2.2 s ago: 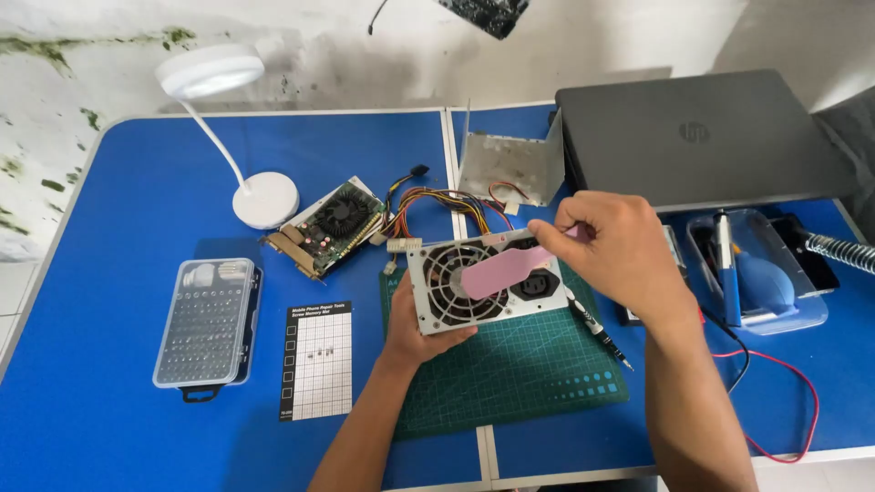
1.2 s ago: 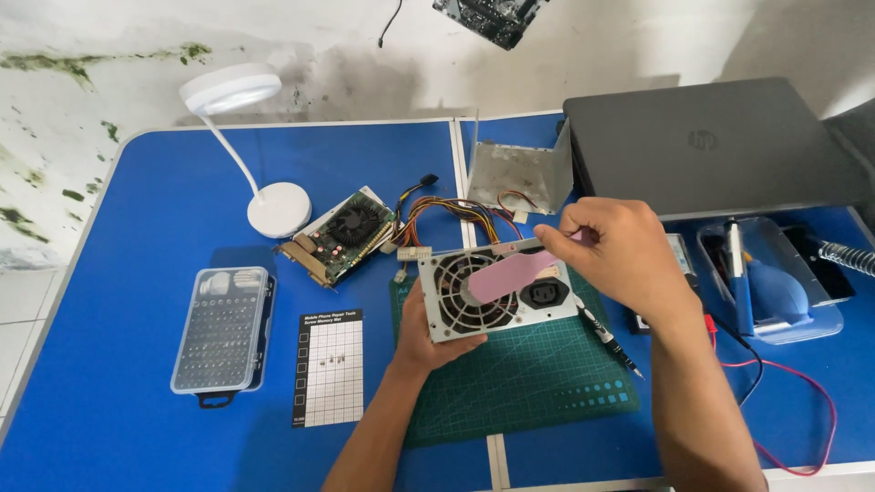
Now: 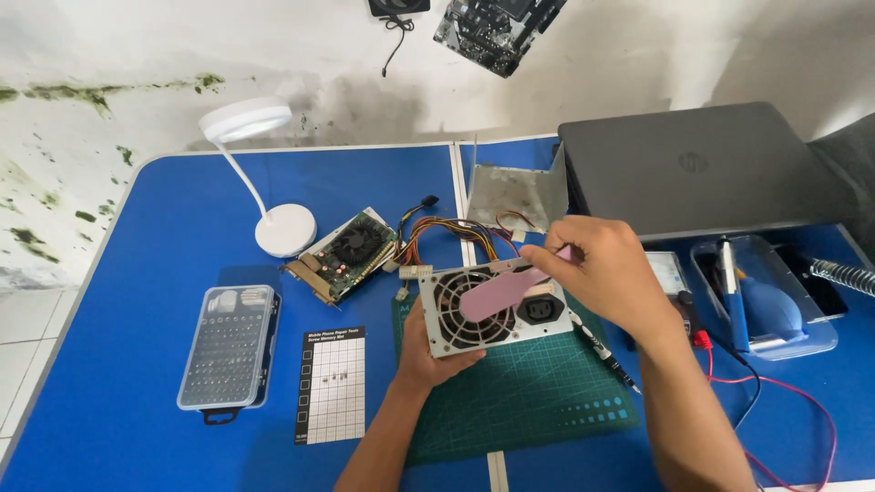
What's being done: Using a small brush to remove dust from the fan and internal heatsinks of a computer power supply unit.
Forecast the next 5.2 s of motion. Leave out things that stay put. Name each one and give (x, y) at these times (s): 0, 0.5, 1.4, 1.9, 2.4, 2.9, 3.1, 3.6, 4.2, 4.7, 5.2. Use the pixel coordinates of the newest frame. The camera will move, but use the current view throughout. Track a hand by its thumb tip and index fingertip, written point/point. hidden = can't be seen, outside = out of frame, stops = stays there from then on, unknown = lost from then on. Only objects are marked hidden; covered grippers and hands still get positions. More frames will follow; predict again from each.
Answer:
small pink brush: (518, 283) (519, 284) (516, 296) (513, 283) (521, 294) (521, 280) (486, 289) (478, 277) (486, 284) (486, 274) (483, 270)
left hand: (487, 346)/(471, 311) (482, 348)/(463, 289) (482, 348)/(465, 295) (481, 347)/(468, 307) (484, 344)/(467, 307) (482, 344)/(468, 324) (481, 343)/(467, 314) (482, 343)/(468, 314) (480, 341)/(465, 306) (485, 344)/(464, 294) (489, 350)/(472, 308)
right hand: (523, 247)/(563, 271) (524, 248)/(570, 269) (520, 261)/(570, 275) (521, 248)/(558, 271) (526, 257)/(564, 273) (525, 246)/(565, 271) (493, 281)/(529, 278) (490, 254)/(528, 278) (495, 270)/(538, 288) (504, 273)/(503, 261) (504, 271)/(482, 253)

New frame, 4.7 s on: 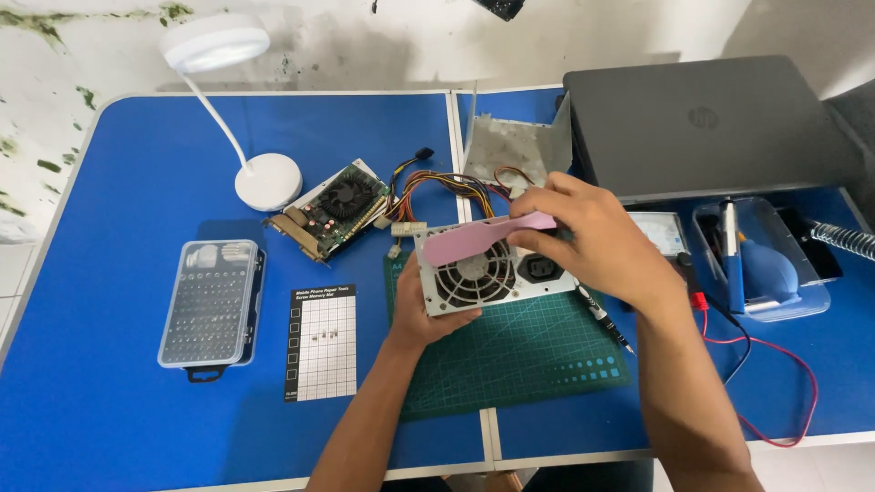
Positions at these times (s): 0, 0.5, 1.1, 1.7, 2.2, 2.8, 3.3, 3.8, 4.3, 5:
small pink brush: (489, 234) (488, 229) (498, 232) (488, 230) (496, 232) (493, 252) (500, 244) (487, 273) (519, 264) (578, 256)
left hand: (483, 307)/(463, 256) (487, 313)/(471, 270) (486, 309)/(471, 271) (484, 306)/(472, 271) (482, 311)/(466, 255) (480, 311)/(466, 258) (481, 310)/(464, 254) (482, 313)/(462, 259) (481, 310)/(463, 257) (482, 302)/(466, 265)
right hand: (509, 233)/(508, 220) (510, 230)/(487, 210) (526, 233)/(496, 215) (513, 231)/(492, 218) (519, 236)/(492, 214) (519, 257)/(489, 234) (527, 247)/(493, 224) (507, 273)/(477, 259) (545, 266)/(512, 251) (587, 204)/(606, 231)

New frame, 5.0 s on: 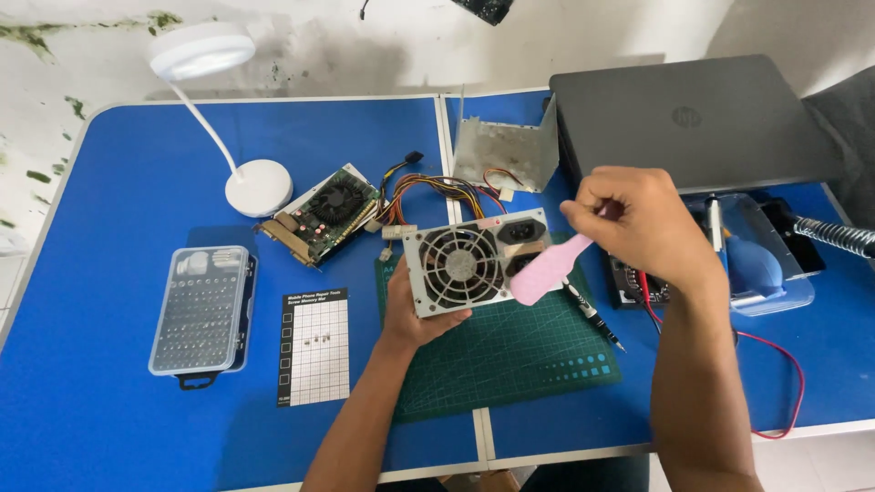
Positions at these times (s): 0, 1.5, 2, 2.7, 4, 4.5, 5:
small pink brush: (565, 256) (539, 254) (536, 256) (537, 250) (521, 236) (515, 225) (535, 230)
right hand: (572, 204)/(591, 230) (543, 212)/(565, 234) (542, 216)/(562, 237) (537, 246)/(565, 232) (530, 218)/(538, 213) (535, 232)/(519, 210) (552, 234)/(535, 212)

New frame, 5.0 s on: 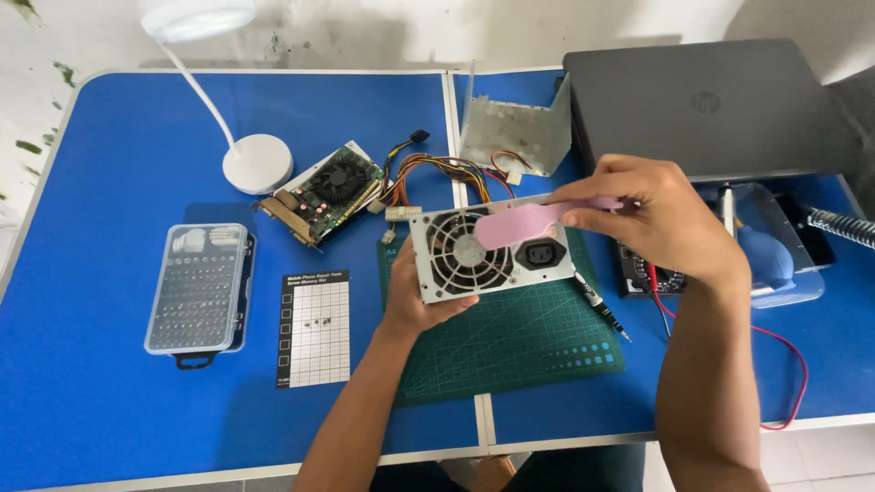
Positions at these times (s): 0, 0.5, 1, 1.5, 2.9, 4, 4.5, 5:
small pink brush: (547, 216) (506, 242) (563, 257) (501, 269) (508, 222) (570, 191) (546, 201) (542, 209)
left hand: (475, 296)/(460, 247) (475, 297)/(458, 241) (476, 296)/(460, 245) (478, 296)/(460, 246) (475, 292)/(453, 230) (474, 297)/(460, 248) (473, 297)/(457, 242) (493, 295)/(479, 259)
right hand: (565, 221)/(548, 197) (526, 251)/(504, 230) (580, 258)/(558, 246) (519, 279)/(492, 252) (525, 239)/(506, 211) (589, 205)/(577, 189) (558, 216)/(549, 198) (555, 218)/(540, 208)

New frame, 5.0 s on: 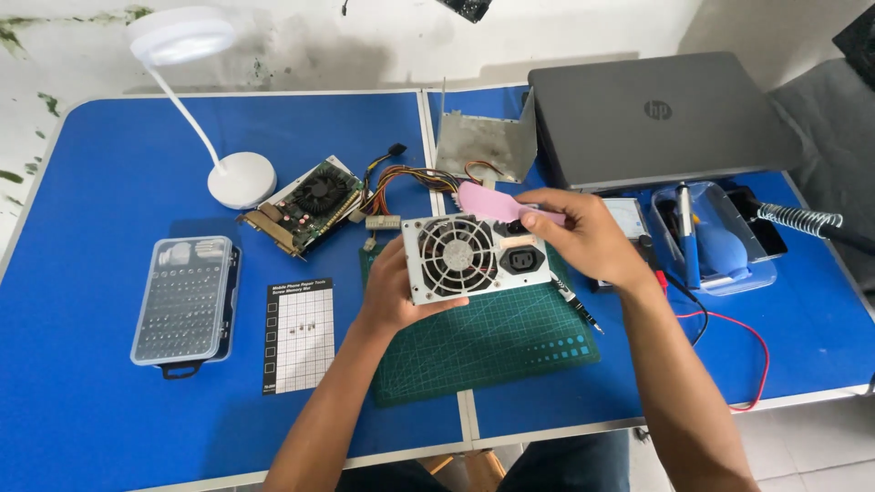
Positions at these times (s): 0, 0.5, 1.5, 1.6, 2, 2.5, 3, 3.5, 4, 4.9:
open metal power supply unit: (476, 256) (471, 267) (454, 275) (454, 275) (455, 273) (462, 276) stops
small pink brush: (511, 209) (510, 239) (521, 278) (521, 254) (484, 227) (479, 227) (483, 243) (495, 250) (494, 235) (498, 251)
left hand: (471, 292)/(457, 260) (460, 285)/(445, 259) (388, 288)/(418, 218) (379, 273)/(415, 214) (409, 220)/(423, 211) (408, 221)/(422, 219) (409, 218)/(423, 218) (407, 219)/(421, 219) stops
right hand: (523, 217)/(510, 208) (506, 256)/(518, 242) (524, 301)/(530, 274) (528, 245)/(544, 258) (494, 203)/(513, 212) (480, 191)/(507, 201) (478, 211)/(506, 214) (510, 263)/(528, 242) (508, 243)/(512, 236) (509, 238)/(535, 247)

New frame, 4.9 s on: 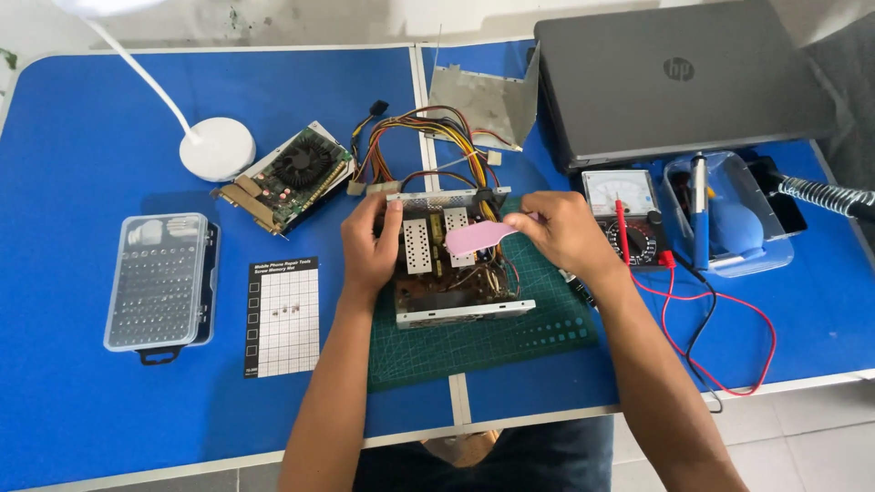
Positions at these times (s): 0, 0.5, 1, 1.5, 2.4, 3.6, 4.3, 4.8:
small pink brush: (494, 232) (489, 240) (481, 226) (487, 226) (470, 274) (465, 201) (482, 194) (451, 206)
right hand: (505, 219)/(533, 228) (496, 224)/(524, 240) (494, 234)/(491, 224) (498, 231)/(507, 227) (483, 261)/(490, 271) (470, 219)/(468, 198) (506, 204)/(484, 190) (479, 222)/(459, 196)

